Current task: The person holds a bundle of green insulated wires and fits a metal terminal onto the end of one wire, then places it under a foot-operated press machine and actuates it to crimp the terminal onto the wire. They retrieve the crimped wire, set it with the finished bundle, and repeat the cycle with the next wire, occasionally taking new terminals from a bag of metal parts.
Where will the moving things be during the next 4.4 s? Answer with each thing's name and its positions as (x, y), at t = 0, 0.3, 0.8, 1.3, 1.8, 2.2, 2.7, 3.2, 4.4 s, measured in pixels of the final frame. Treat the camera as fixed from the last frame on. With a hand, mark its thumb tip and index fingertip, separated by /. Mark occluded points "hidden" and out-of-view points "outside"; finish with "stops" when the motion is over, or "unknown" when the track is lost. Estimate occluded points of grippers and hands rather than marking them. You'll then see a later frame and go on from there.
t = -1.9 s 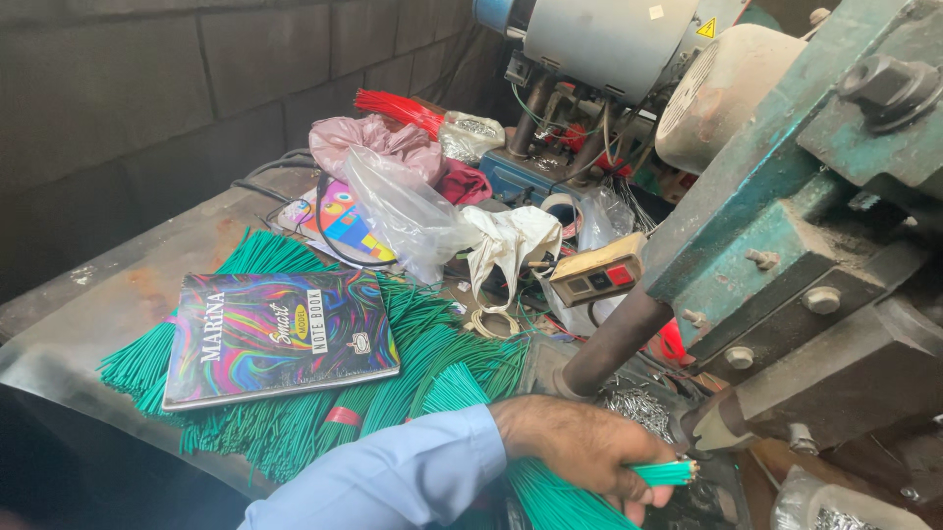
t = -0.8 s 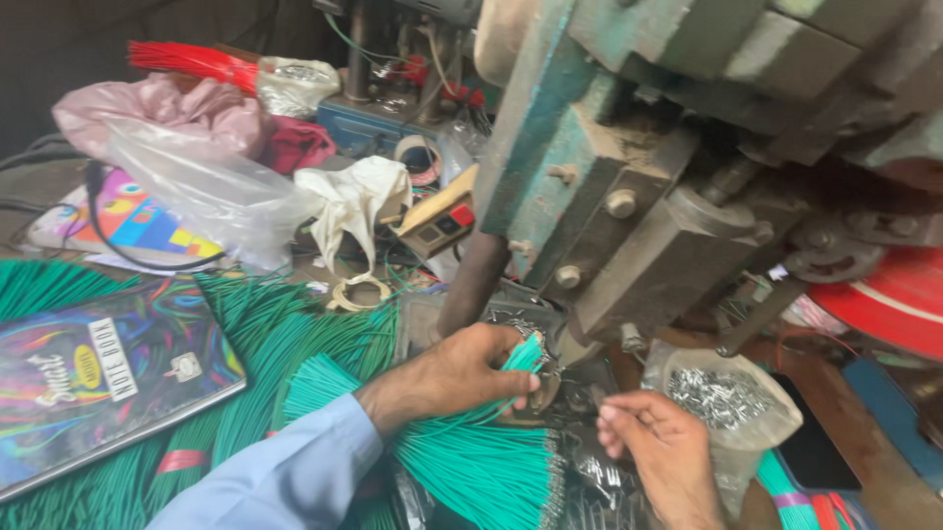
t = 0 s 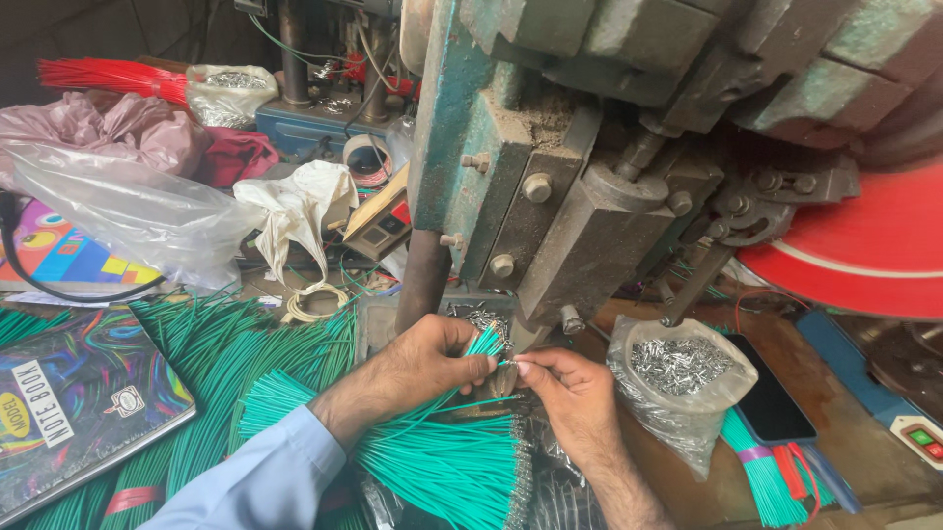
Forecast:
left hand: (495, 365)/(485, 378) (494, 365)/(481, 378) (492, 371)/(480, 382) (490, 377)/(481, 383) (491, 376)/(485, 378) (488, 368)/(484, 378) (486, 368)/(480, 378) (488, 364)/(481, 377) (485, 382)/(479, 386)
right hand: (524, 370)/(516, 360) (523, 370)/(515, 361) (565, 451)/(567, 435) (562, 397)/(556, 384) (525, 372)/(519, 364) (519, 373)/(512, 363) (520, 371)/(512, 364) (520, 367)/(513, 359) (567, 459)/(577, 446)

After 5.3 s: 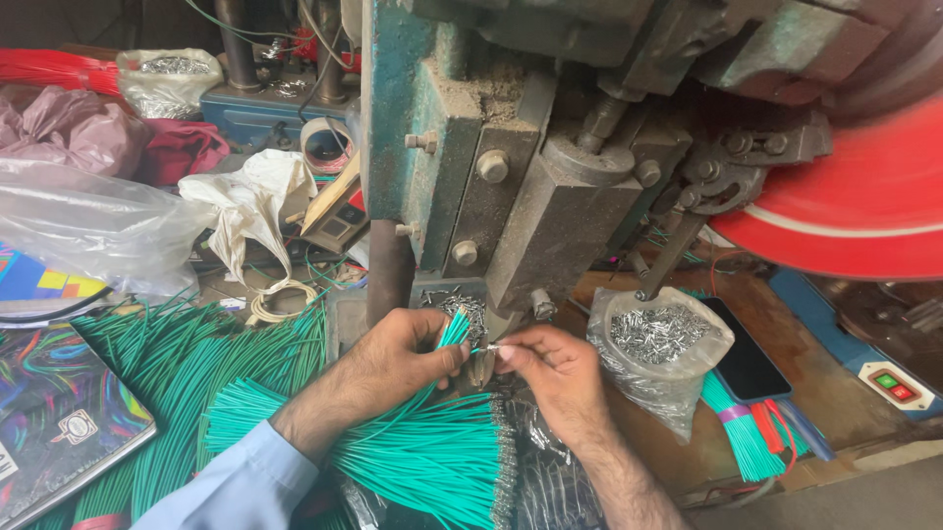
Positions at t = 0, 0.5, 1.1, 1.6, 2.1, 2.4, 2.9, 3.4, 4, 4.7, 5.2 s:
right hand: (502, 354)/(497, 344) (498, 355)/(492, 349) (541, 416)/(542, 403) (516, 357)/(506, 343) (498, 355)/(492, 351) (527, 390)/(519, 381) (528, 371)/(520, 362) (500, 353)/(494, 347) (555, 426)/(544, 412) (511, 355)/(501, 343) (498, 355)/(493, 350)

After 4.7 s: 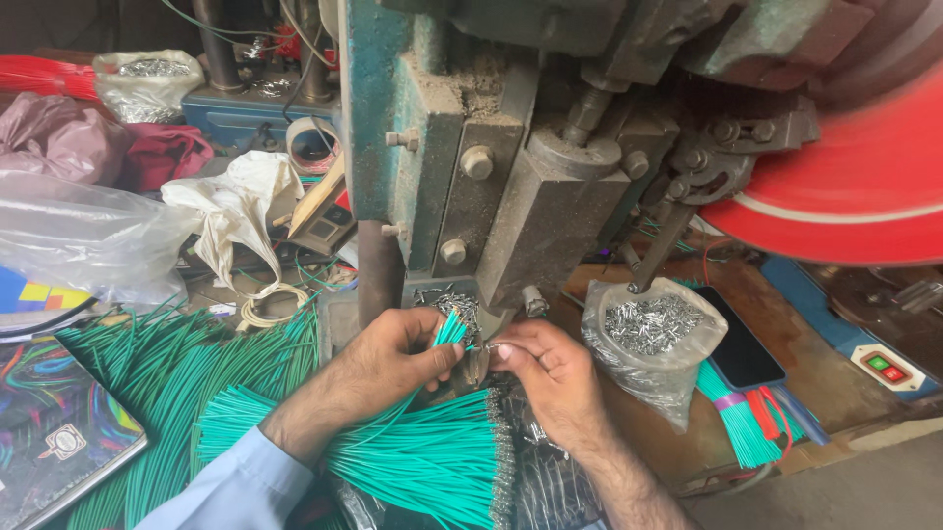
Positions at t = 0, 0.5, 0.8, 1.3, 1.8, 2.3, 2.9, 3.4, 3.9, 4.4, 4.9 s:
right hand: (506, 350)/(495, 339) (493, 351)/(488, 346) (523, 381)/(508, 370) (541, 398)/(540, 389) (498, 349)/(491, 343) (514, 369)/(503, 359) (529, 356)/(515, 349) (494, 350)/(487, 344) (538, 422)/(534, 412) (520, 355)/(509, 343) (496, 352)/(489, 343)

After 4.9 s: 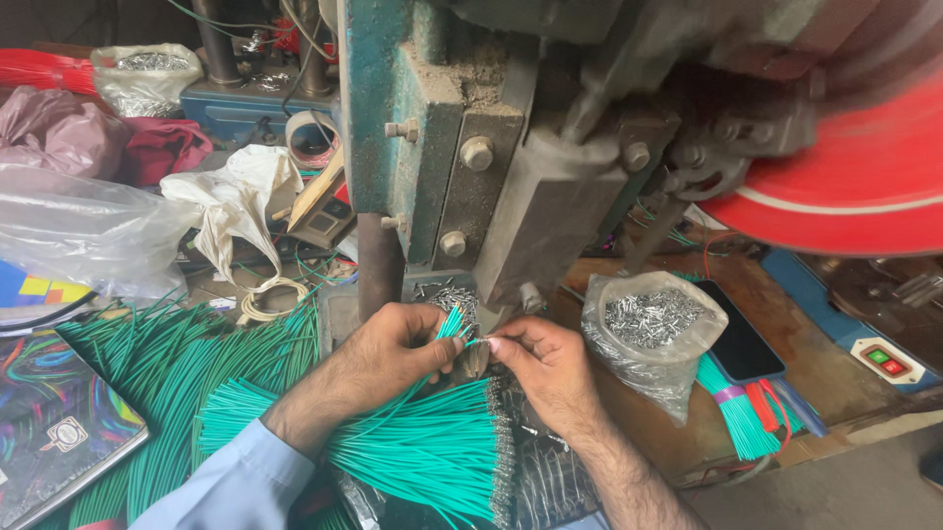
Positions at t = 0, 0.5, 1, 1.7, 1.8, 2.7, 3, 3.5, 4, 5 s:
right hand: (497, 346)/(489, 337) (534, 420)/(531, 410) (529, 342)/(520, 337) (496, 346)/(486, 338) (506, 360)/(494, 349) (509, 343)/(503, 332) (496, 345)/(487, 338) (524, 368)/(508, 360) (538, 365)/(526, 361) (515, 360)/(505, 349)

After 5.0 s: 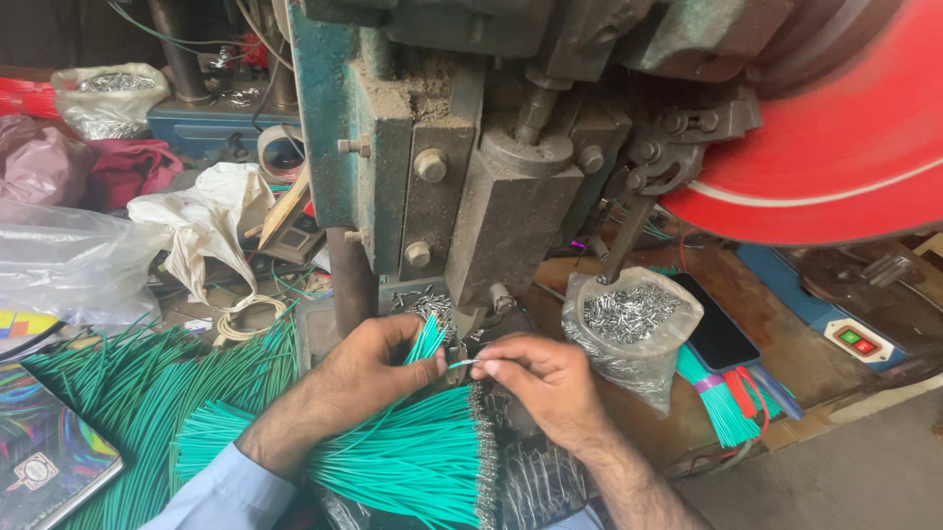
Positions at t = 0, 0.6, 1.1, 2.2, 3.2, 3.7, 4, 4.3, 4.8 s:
handful of small metal terminals: hidden (631, 307) (562, 405) (529, 430) stops
left hand: (443, 364)/(436, 369) (438, 370)/(447, 360) (439, 376)/(433, 374) (441, 362)/(432, 373) (445, 362)/(436, 372) (447, 365)/(420, 384) (446, 362)/(440, 366) stops
right hand: (497, 363)/(486, 352) (638, 312)/(635, 304) (565, 399)/(557, 396) (494, 350)/(481, 341) (493, 360)/(481, 352) (531, 387)/(526, 383) (521, 343)/(510, 334) (484, 347)/(477, 338) (476, 350)/(470, 348)

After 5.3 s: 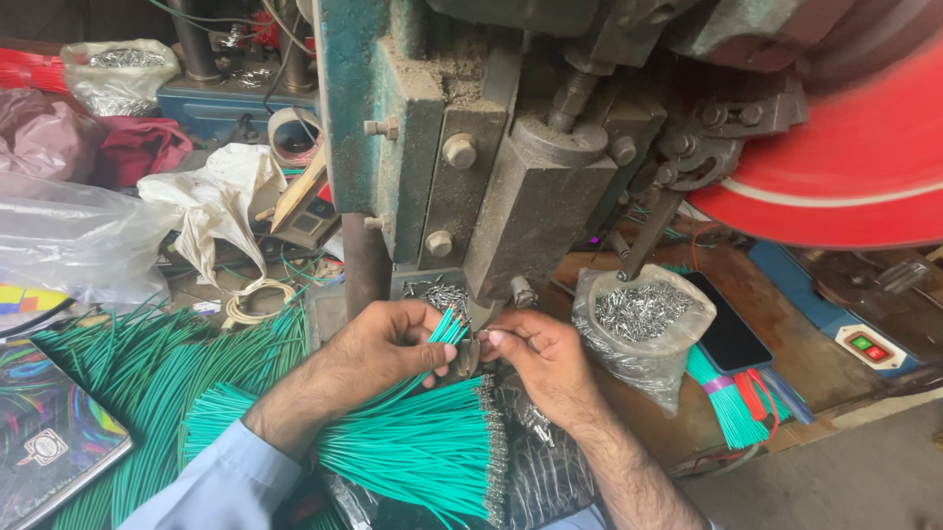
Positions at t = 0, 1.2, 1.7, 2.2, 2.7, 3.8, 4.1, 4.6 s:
right hand: (496, 337)/(487, 324) (542, 400)/(536, 394) (527, 346)/(511, 334) (486, 342)/(479, 335) (485, 342)/(479, 339) (503, 344)/(493, 332) (487, 341)/(480, 334) (518, 371)/(502, 361)

